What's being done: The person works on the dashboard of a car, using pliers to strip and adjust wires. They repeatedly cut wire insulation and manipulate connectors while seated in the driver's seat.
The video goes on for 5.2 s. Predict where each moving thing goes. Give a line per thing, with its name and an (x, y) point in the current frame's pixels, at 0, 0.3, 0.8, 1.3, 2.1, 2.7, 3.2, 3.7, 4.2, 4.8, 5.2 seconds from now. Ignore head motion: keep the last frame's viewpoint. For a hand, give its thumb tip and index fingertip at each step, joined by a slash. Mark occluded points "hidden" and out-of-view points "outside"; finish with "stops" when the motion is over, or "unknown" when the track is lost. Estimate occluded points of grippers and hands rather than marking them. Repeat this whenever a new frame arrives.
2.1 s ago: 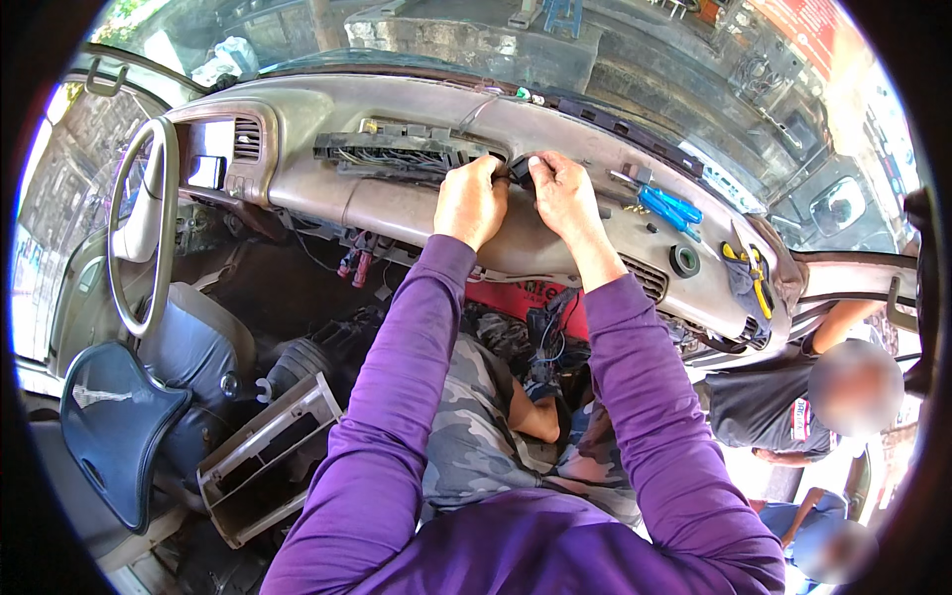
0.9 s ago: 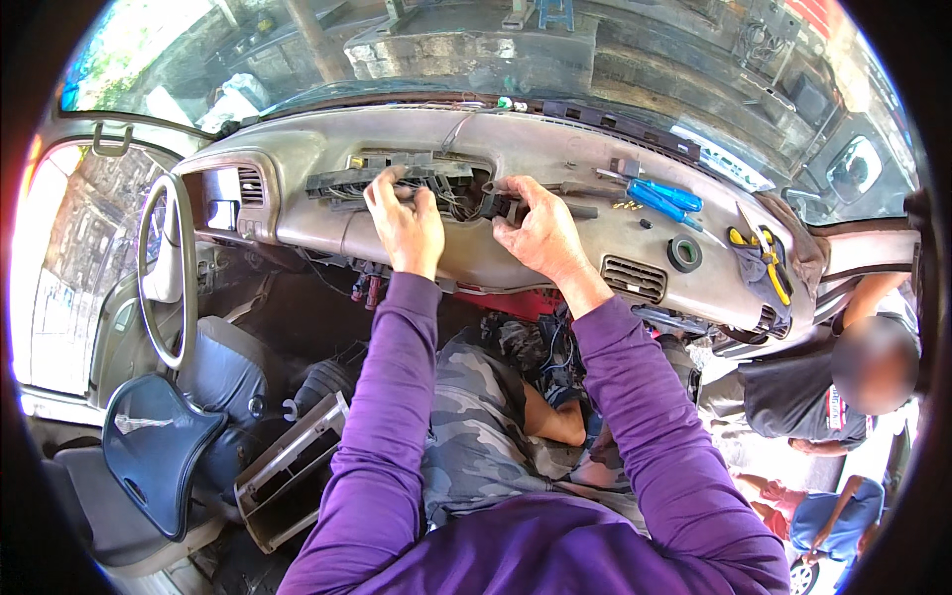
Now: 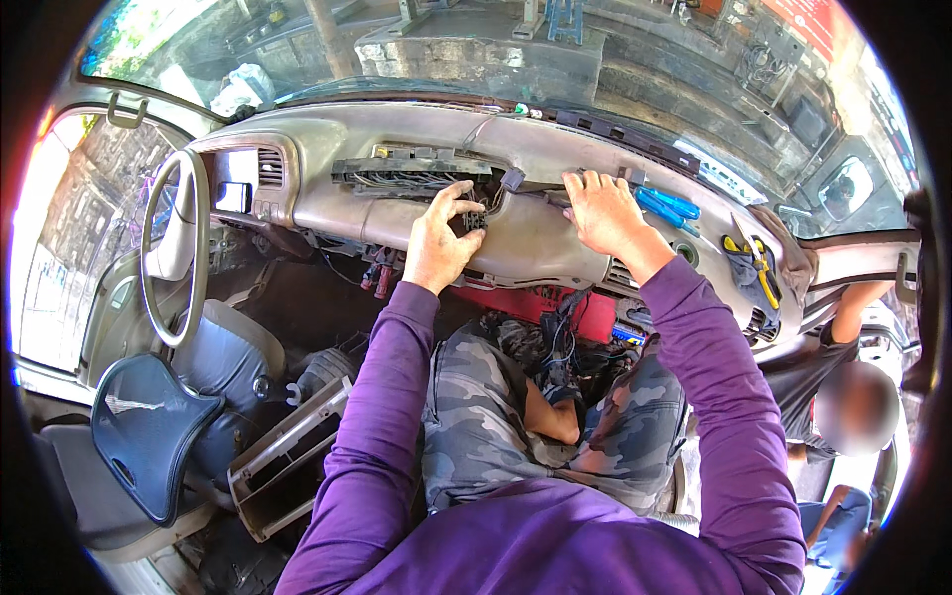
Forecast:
dark-handled cutting pliers: (556, 190) (579, 198) (545, 251) (519, 265) (506, 255) (516, 244) (507, 250) (503, 250) (504, 254) (495, 253) (492, 248)
black wire connector socket: (470, 220) (475, 223) (462, 217) (446, 215) (439, 205) (443, 204) (443, 205) (445, 210) (442, 207) stops
left hand: (480, 235)/(468, 182) (480, 239)/(474, 198) (469, 222)/(459, 205) (431, 222)/(447, 204) (436, 211)/(431, 196) (441, 212)/(430, 198) (442, 215)/(430, 198) (448, 223)/(431, 201) (441, 214)/(427, 199) (433, 192)/(426, 188) (436, 194)/(425, 188)
right hand: (569, 212)/(574, 183) (585, 211)/(607, 205) (546, 262)/(563, 279) (511, 280)/(511, 294) (497, 259)/(481, 281) (508, 230)/(493, 256) (493, 256)/(493, 283) (481, 262)/(487, 286) (484, 274)/(488, 296) (475, 262)/(481, 291) (474, 262)/(484, 285)

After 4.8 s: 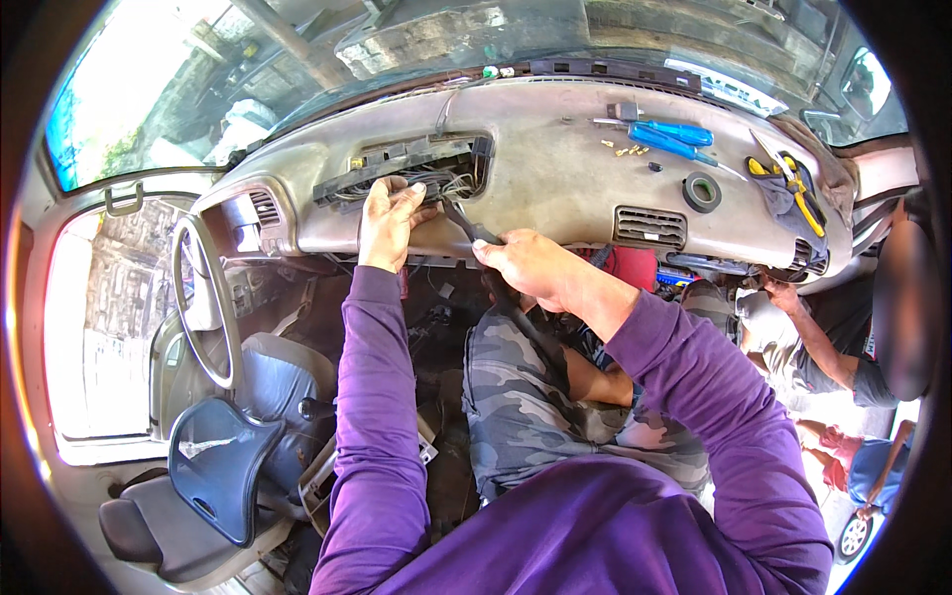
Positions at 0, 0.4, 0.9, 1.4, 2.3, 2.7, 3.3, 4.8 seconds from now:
dark-handled cutting pliers: (482, 238) (479, 232) (484, 235) (594, 306) (661, 329) (662, 324) (652, 322) (506, 81)
black wire connector socket: (425, 196) (429, 194) (431, 199) (445, 180) hidden hidden hidden hidden
left hand: (418, 186)/(412, 183) (422, 187)/(412, 183) (431, 206)/(411, 189) (440, 192)/(446, 175) (467, 164)/(457, 170) (448, 167)/(443, 171) (482, 156)/(468, 153) (521, 170)/(506, 173)
right hand: (475, 247)/(490, 274) (472, 248)/(494, 266) (476, 259)/(503, 273) (595, 325)/(589, 337) (680, 362)/(660, 363) (679, 354)/(659, 359) (668, 353)/(648, 359) (513, 94)/(499, 106)

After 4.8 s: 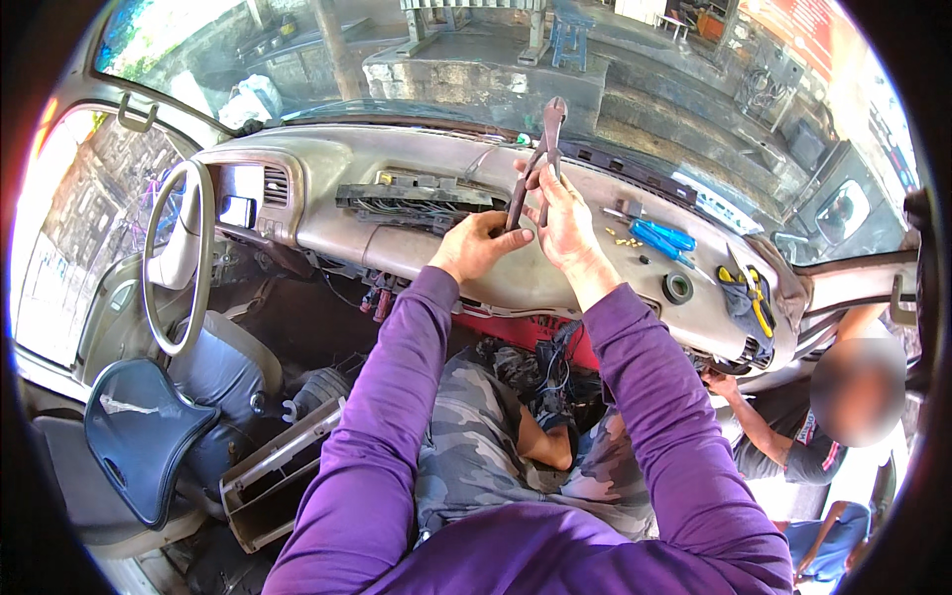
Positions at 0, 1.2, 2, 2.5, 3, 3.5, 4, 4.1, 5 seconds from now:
dark-handled cutting pliers: (543, 153) (556, 176) (668, 405) (673, 394) (623, 423) (617, 398) (578, 321) (569, 319) (572, 241)
bundle of thin harness wires: (452, 217) (452, 217) (452, 217) (452, 217) (452, 217) (452, 217) (452, 217) (452, 217) (499, 222)
left hand: (530, 233)/(511, 232) (517, 230)/(492, 213) (603, 430)/(594, 472) (619, 427)/(617, 442) (598, 451)/(607, 464) (594, 419)/(618, 432) (584, 375)/(550, 324) (568, 351)/(529, 304) (498, 224)/(497, 218)
right hand: (547, 167)/(530, 173) (569, 144)/(560, 169) (698, 399)/(658, 379) (729, 370)/(663, 372) (675, 341)/(641, 362) (657, 321)/(628, 354) (571, 367)/(549, 338) (569, 359)/(554, 335) (591, 247)/(609, 233)

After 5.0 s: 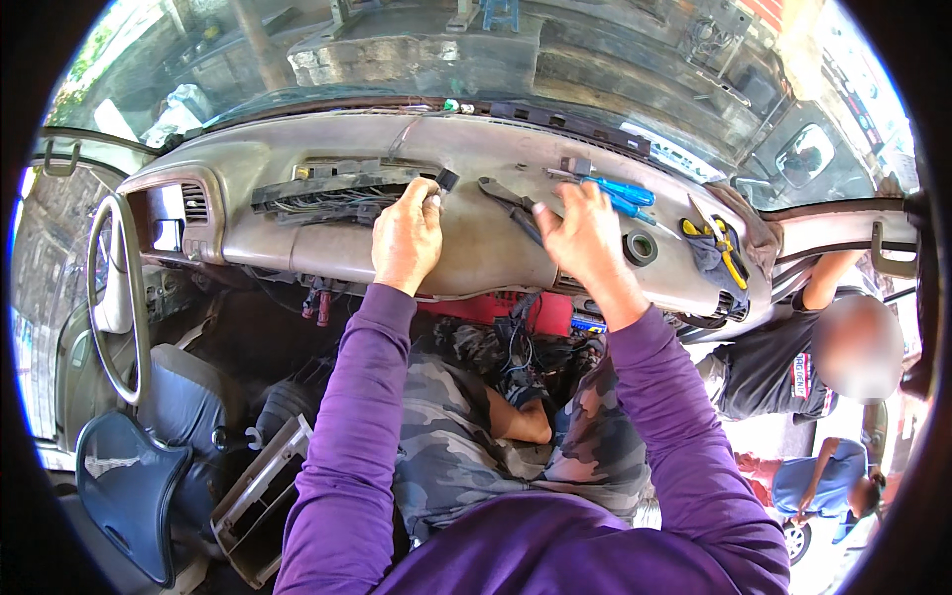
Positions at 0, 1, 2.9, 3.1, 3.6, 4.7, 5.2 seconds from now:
dark-handled cutting pliers: (519, 208) (520, 201) (485, 214) (486, 213) (490, 212) (504, 205) hidden
left hand: (435, 201)/(433, 194) (445, 205)/(442, 198) (461, 203)/(446, 204) (473, 201)/(438, 204) (480, 201)/(436, 207) (442, 206)/(441, 198) (446, 208)/(445, 202)
right hand: (541, 212)/(560, 195) (527, 224)/(537, 195) (490, 243)/(509, 231) (490, 238)/(509, 230) (493, 229)/(514, 225) (511, 208)/(505, 196) (472, 198)/(465, 190)

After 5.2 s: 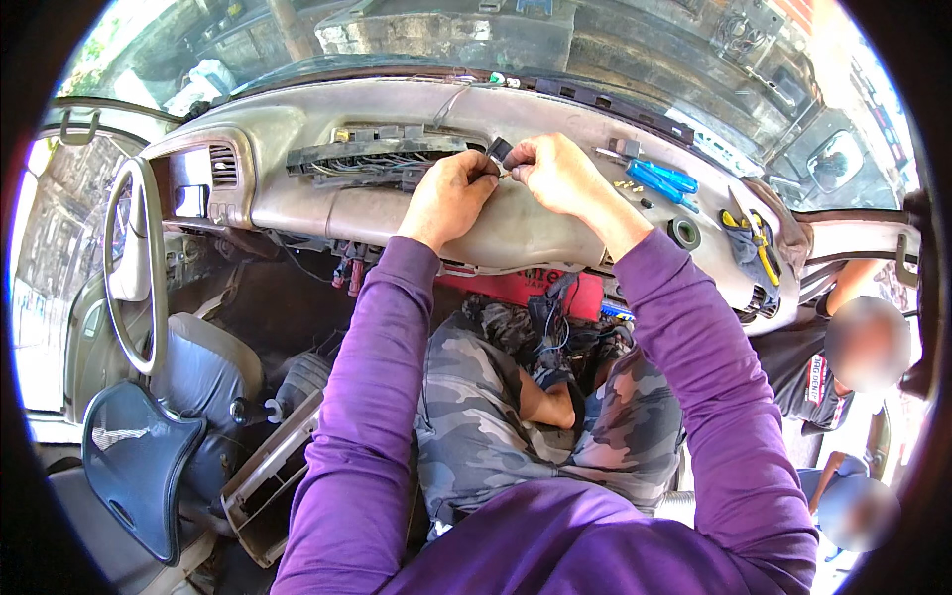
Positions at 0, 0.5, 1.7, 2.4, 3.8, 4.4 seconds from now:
right hand: (519, 173)/(510, 165) (517, 168)/(510, 162) (568, 220)/(582, 207) (558, 209)/(570, 194) (557, 212)/(571, 195) (558, 207)/(568, 184)

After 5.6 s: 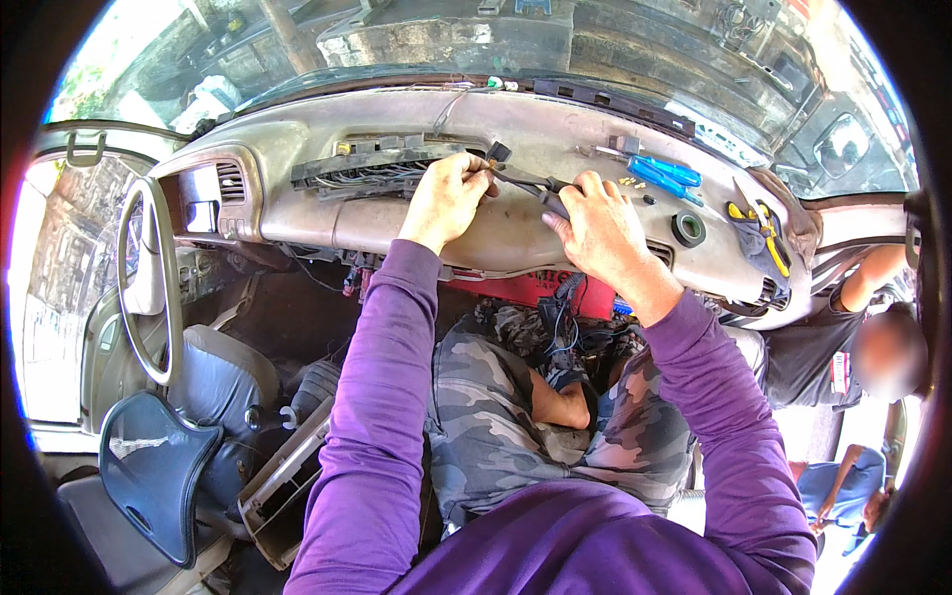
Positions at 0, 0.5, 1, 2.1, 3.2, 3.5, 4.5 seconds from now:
right hand: (550, 220)/(566, 204) (555, 218)/(568, 204) (542, 233)/(559, 217) (533, 241)/(554, 226) (558, 217)/(564, 200) (562, 212)/(567, 192) (552, 218)/(561, 199)

